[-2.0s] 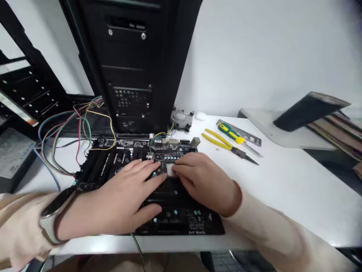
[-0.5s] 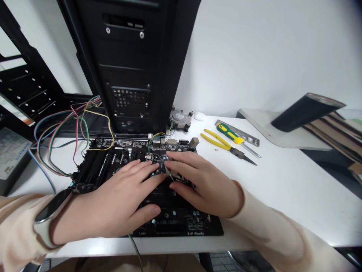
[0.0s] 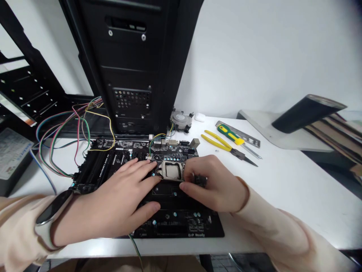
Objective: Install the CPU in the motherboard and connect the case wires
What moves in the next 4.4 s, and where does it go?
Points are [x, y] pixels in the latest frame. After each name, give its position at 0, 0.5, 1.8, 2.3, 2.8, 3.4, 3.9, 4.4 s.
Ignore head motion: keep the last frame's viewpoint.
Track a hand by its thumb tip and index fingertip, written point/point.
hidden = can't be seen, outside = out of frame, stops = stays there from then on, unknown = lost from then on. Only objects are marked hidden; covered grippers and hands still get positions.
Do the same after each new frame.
thin metal socket lever: [172, 181] hidden hidden hidden hidden [162, 184] stops
left hand: [154, 202]/[161, 179] [154, 200]/[162, 179] [152, 196]/[166, 188] [154, 194]/[164, 191] [153, 196]/[163, 187] [156, 197]/[164, 186] [156, 198]/[164, 195] [154, 196]/[162, 193]
right hand: [181, 181]/[190, 187] [182, 164]/[209, 180] [178, 200]/[168, 195] [172, 213]/[164, 191] [168, 207]/[164, 190] [167, 203]/[165, 195] [168, 197]/[167, 195] [168, 197]/[168, 195]

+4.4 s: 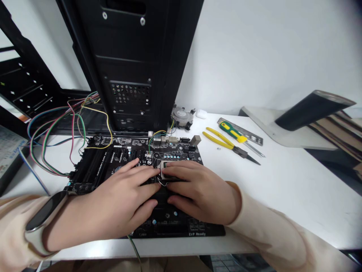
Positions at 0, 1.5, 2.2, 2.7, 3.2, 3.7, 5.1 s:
thin metal socket lever: [162, 184] [163, 183] [164, 183] [174, 182] stops
left hand: [154, 195]/[161, 192] [154, 196]/[155, 190] [148, 190]/[152, 193] [148, 192]/[149, 195] [149, 193]/[157, 187] [151, 194]/[158, 185] [155, 196]/[154, 173]
right hand: [168, 196]/[168, 194] [168, 193]/[169, 193] [167, 195]/[168, 188] [187, 159]/[181, 164] [187, 152]/[184, 158] [192, 149]/[189, 157] [171, 164]/[168, 167]

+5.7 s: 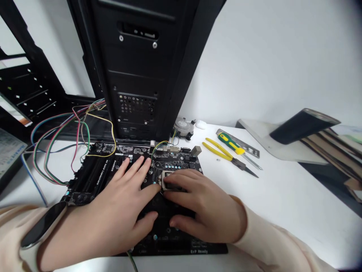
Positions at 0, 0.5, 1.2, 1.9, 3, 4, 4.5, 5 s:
metal CPU socket load plate: [169, 179] [169, 180] [169, 179] [172, 178] [179, 181] [202, 181] [202, 183] hidden
right hand: [166, 223]/[164, 202] [163, 219]/[161, 202] [159, 226]/[162, 202] [160, 238]/[164, 213] [191, 182]/[182, 176] [199, 154]/[195, 172] [196, 156]/[204, 176] [185, 177]/[184, 178]

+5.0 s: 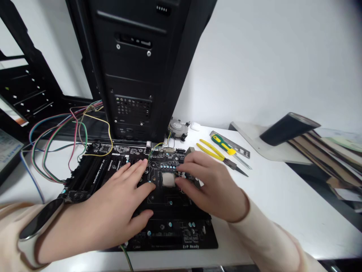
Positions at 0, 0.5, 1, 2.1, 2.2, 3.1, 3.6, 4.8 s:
square silver CPU chip: [168, 180] [168, 179] [167, 179] [168, 178] [170, 178] [179, 167] [206, 145] [199, 156]
right hand: [178, 174]/[178, 176] [164, 185]/[169, 183] [163, 184]/[169, 183] [166, 181]/[167, 178] [167, 178]/[165, 174] [185, 166]/[179, 168] [202, 147]/[205, 145] [200, 153]/[195, 151]

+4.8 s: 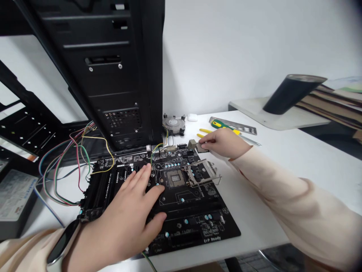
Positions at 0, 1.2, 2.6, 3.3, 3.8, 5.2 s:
left hand: [156, 210]/[161, 190] [159, 212]/[163, 186] [158, 211]/[160, 185] [158, 212]/[161, 185] [157, 212]/[163, 183] [157, 210]/[165, 178]
right hand: [202, 144]/[197, 143] [152, 172]/[161, 172] [152, 168]/[153, 171] [155, 169]/[153, 171] [155, 168]/[153, 170] [152, 167]/[153, 169]

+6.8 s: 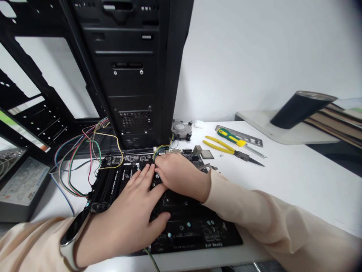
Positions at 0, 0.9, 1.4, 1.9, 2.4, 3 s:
multicolored fan cable with white plug: [162, 147] [162, 148] [162, 147] [162, 144] [199, 116] [206, 119]
right hand: [158, 167]/[159, 170] [159, 168]/[158, 170] [157, 170]/[158, 171] [157, 166]/[159, 169] [197, 130]/[201, 139] [222, 134]/[219, 135]

